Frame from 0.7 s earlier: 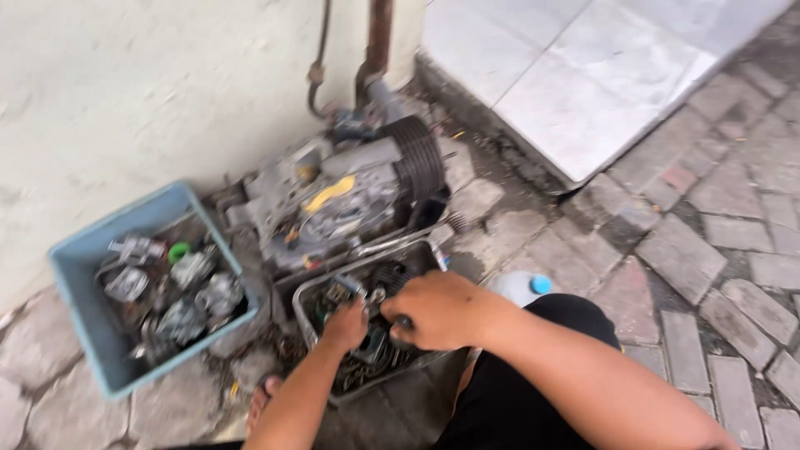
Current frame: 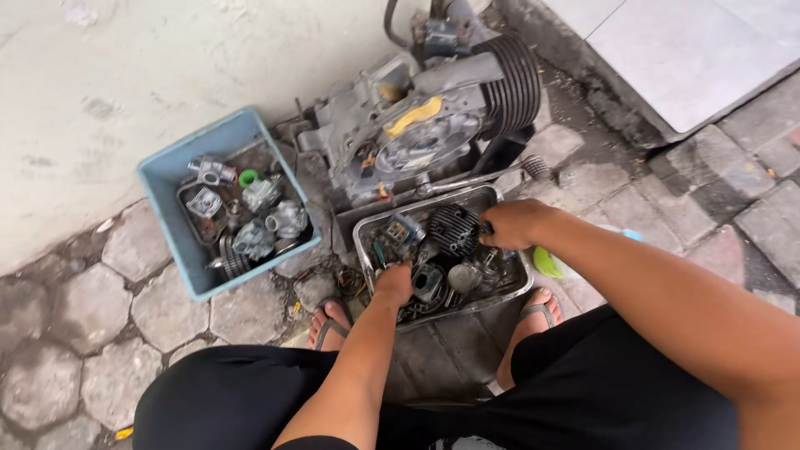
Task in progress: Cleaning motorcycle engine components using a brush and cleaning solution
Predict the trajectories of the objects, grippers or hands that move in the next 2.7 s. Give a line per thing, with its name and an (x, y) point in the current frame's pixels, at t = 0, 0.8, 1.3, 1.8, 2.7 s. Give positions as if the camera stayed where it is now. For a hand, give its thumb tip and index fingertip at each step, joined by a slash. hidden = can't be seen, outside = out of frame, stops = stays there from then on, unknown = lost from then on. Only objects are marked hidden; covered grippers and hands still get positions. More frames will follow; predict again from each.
left hand: (407, 286)/(407, 267) (440, 297)/(431, 265) (453, 298)/(449, 256) (458, 244)/(456, 221) (470, 246)/(462, 218)
right hand: (479, 238)/(484, 229) (482, 265)/(494, 272) (485, 267)/(490, 267) (500, 263)/(501, 259) (519, 266)/(519, 265)

